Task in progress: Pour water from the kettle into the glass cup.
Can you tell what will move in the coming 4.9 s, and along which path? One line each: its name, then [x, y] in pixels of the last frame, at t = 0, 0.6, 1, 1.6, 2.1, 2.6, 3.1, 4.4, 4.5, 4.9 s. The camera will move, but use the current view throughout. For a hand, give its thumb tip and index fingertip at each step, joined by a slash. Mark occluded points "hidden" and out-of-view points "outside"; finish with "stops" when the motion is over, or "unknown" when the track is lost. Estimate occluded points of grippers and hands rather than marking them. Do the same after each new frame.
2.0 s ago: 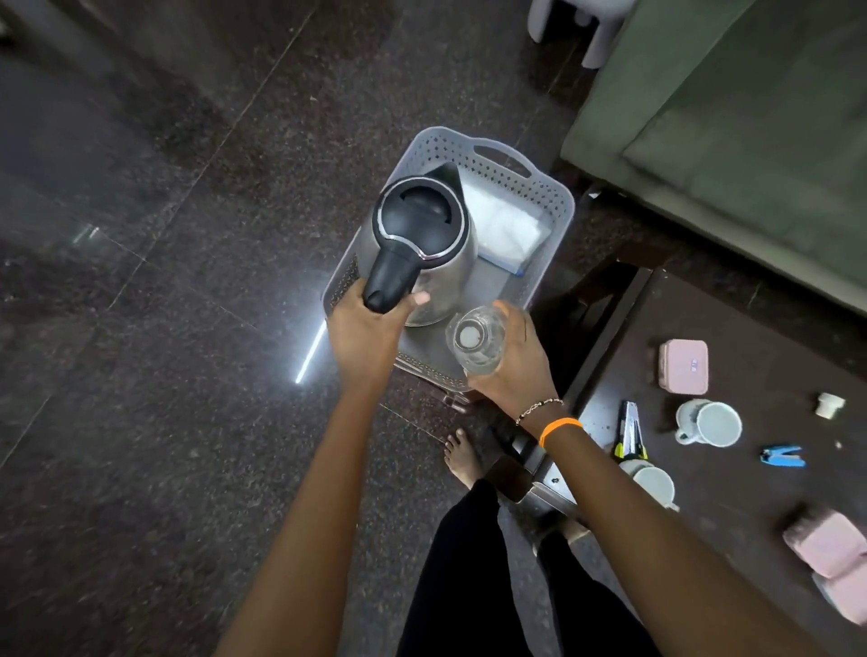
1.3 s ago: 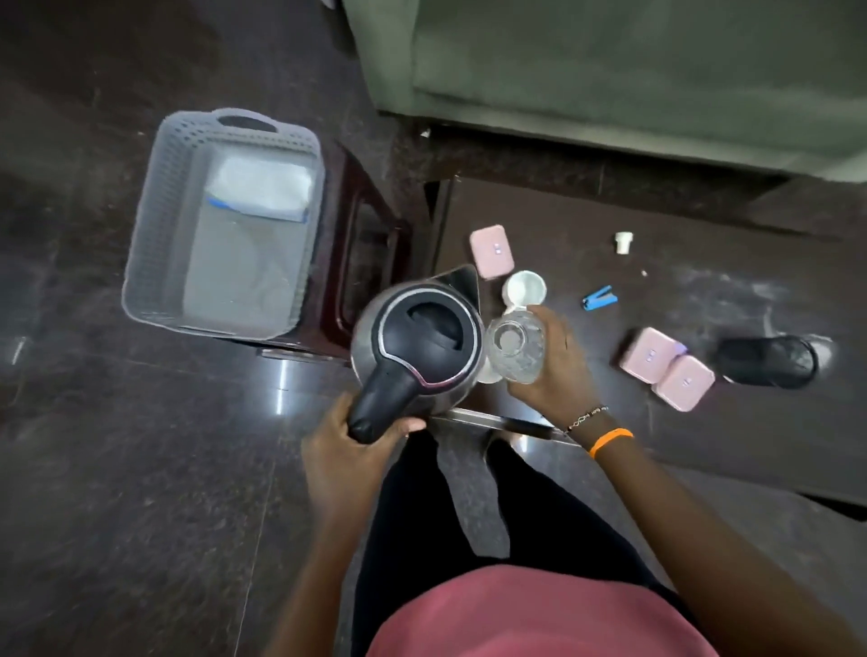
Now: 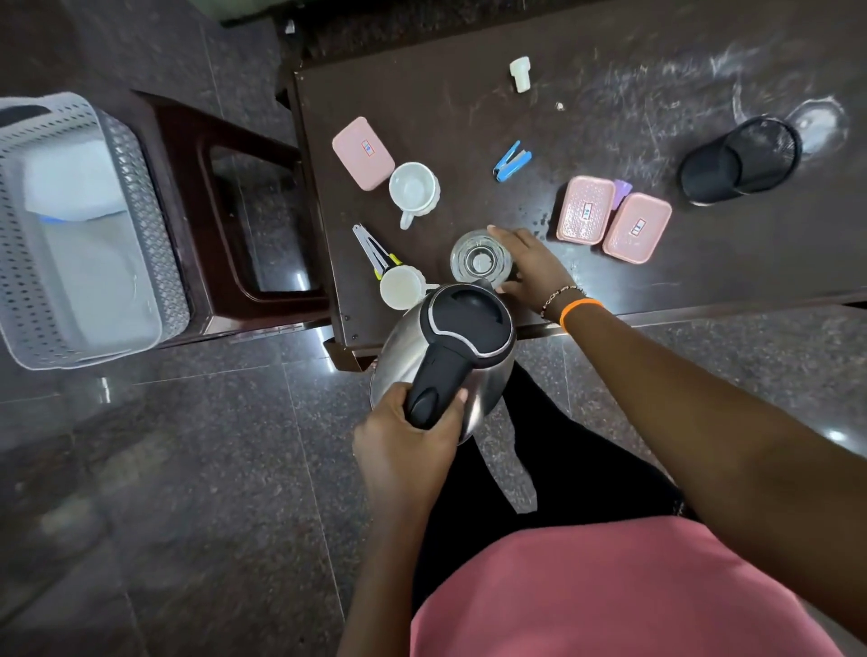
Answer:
steel kettle with black lid and handle: [447, 356] [446, 347] [444, 336] stops
left hand: [462, 388]/[433, 412] [460, 364]/[439, 400] [460, 350]/[438, 388] [457, 345]/[431, 384] [456, 343]/[427, 383] [458, 340]/[426, 382] [458, 337]/[424, 377] [454, 318]/[433, 354] [458, 318]/[435, 353] [464, 318]/[433, 344]

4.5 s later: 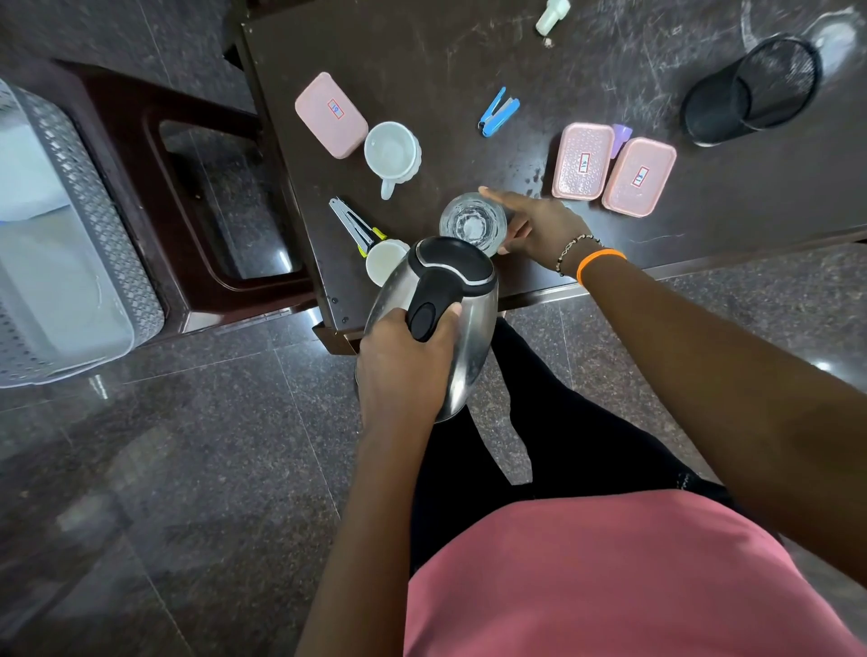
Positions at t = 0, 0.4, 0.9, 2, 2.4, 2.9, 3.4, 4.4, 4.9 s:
left hand: [456, 299]/[433, 338] [462, 298]/[430, 328] [465, 296]/[430, 327] [464, 283]/[426, 316] [464, 283]/[424, 312] [463, 284]/[424, 314] [463, 289]/[424, 319] stops

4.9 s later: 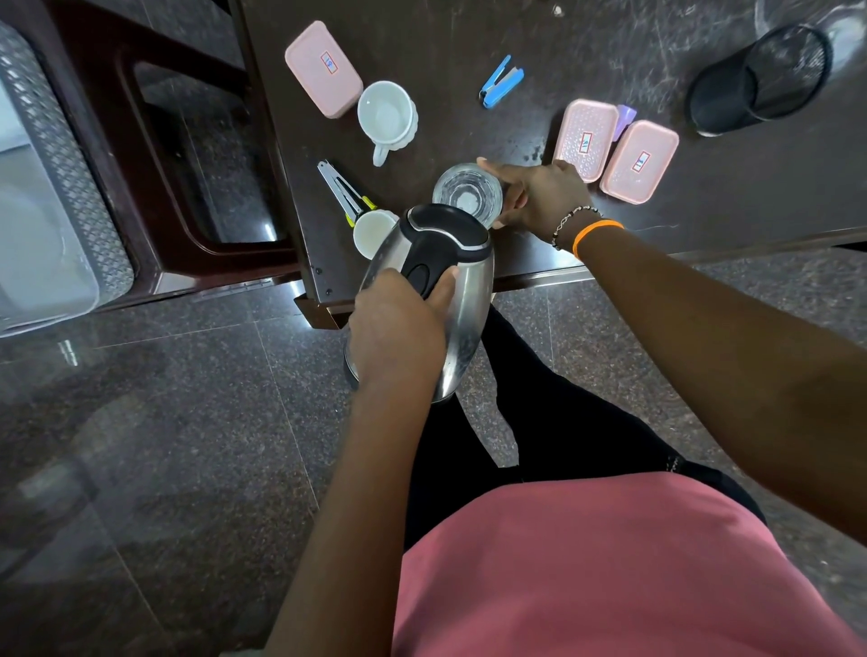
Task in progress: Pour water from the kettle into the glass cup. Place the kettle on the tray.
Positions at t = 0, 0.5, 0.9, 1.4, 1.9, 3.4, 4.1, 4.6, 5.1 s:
steel kettle with black lid and handle: [427, 290] [428, 288] [429, 289] [429, 290] [428, 290] [80, 317] outside outside outside
left hand: [454, 258]/[415, 291] [458, 259]/[416, 291] [459, 258]/[417, 291] [456, 260]/[415, 290] [456, 263]/[416, 294] outside outside outside [249, 254]/[254, 238]
right hand: [496, 217]/[483, 156] [496, 218]/[484, 156] [494, 220]/[483, 159] [494, 226]/[482, 164] [493, 222]/[483, 163] [213, 210]/[202, 216] [74, 252]/[65, 224] [75, 252]/[63, 227] [356, 216]/[373, 164]

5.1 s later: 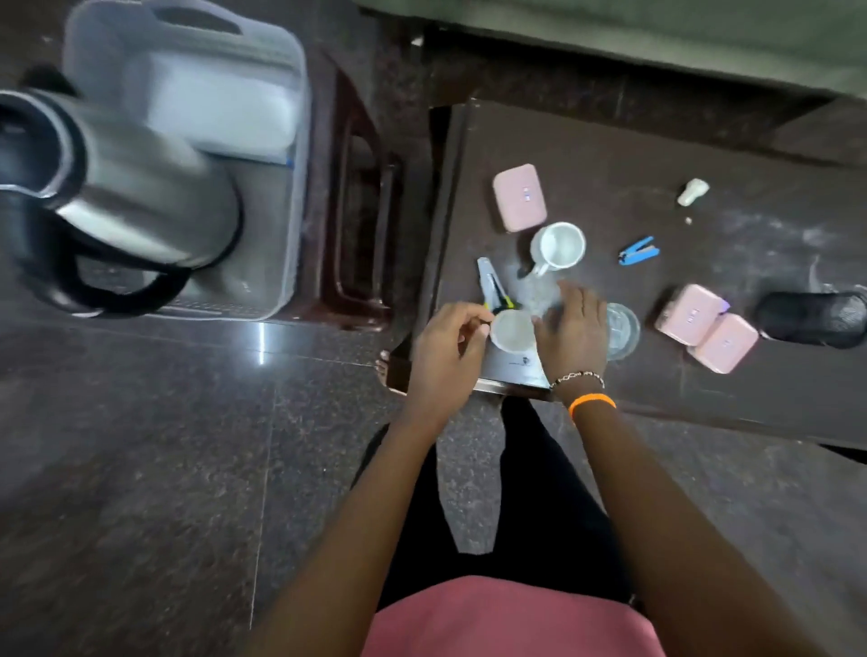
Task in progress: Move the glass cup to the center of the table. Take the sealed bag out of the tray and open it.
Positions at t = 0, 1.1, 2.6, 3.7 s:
clear glass cup: [614, 332] [722, 247] [714, 250] [714, 250]
clear zip bag with blue seal: [221, 108] [221, 108] [221, 108] [210, 53]
left hand: [479, 329]/[490, 319] [703, 291]/[712, 281] [340, 270]/[336, 248] [228, 210]/[230, 204]
right hand: [537, 319]/[563, 285] [726, 276]/[768, 224] [397, 236]/[380, 230] [242, 103]/[239, 93]

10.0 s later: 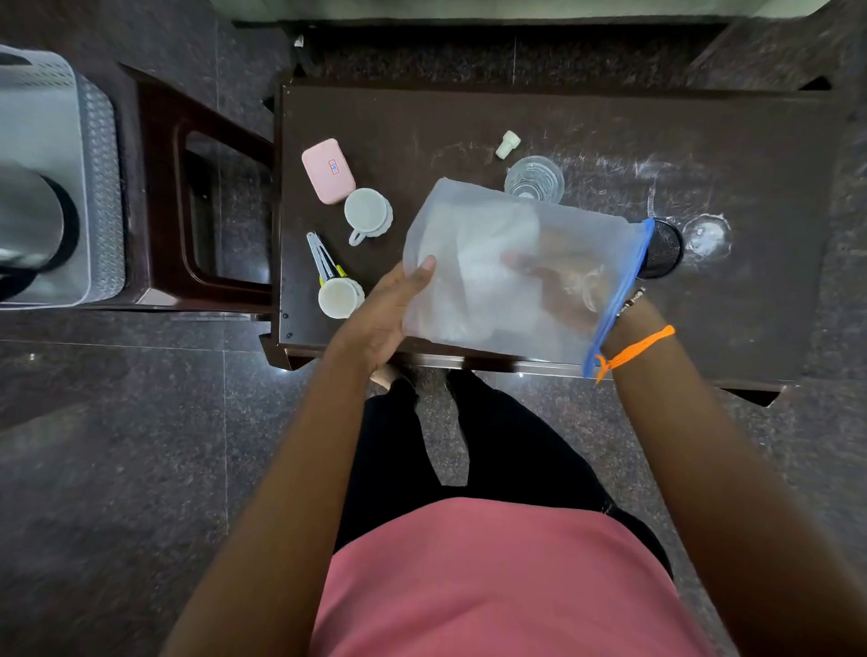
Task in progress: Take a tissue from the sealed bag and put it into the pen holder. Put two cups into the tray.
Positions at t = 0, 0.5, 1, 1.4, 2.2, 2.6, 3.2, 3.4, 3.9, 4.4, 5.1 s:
clear zip bag with blue seal: [522, 275] [465, 269] [489, 242] [532, 291] [548, 306] [534, 300] [432, 243] [442, 263] [453, 253] stops
white folded tissue: hidden [552, 270] [541, 270] [531, 267] [654, 247] [644, 248] [644, 251] [644, 251] [644, 251] [648, 243] [593, 187]
black mesh pen holder: [656, 248] [656, 248] [656, 248] [656, 248] [656, 248] [656, 248] [656, 248] [656, 248] [656, 248] [653, 241] [600, 185]
left hand: [432, 258]/[448, 250] [399, 265]/[371, 248] [475, 249]/[479, 233] [507, 268]/[494, 292] [507, 306]/[489, 257] [490, 306]/[459, 263] [404, 287]/[377, 273] [447, 308]/[405, 294] [482, 296]/[472, 309] [589, 252]/[599, 252] [511, 228]/[518, 227]

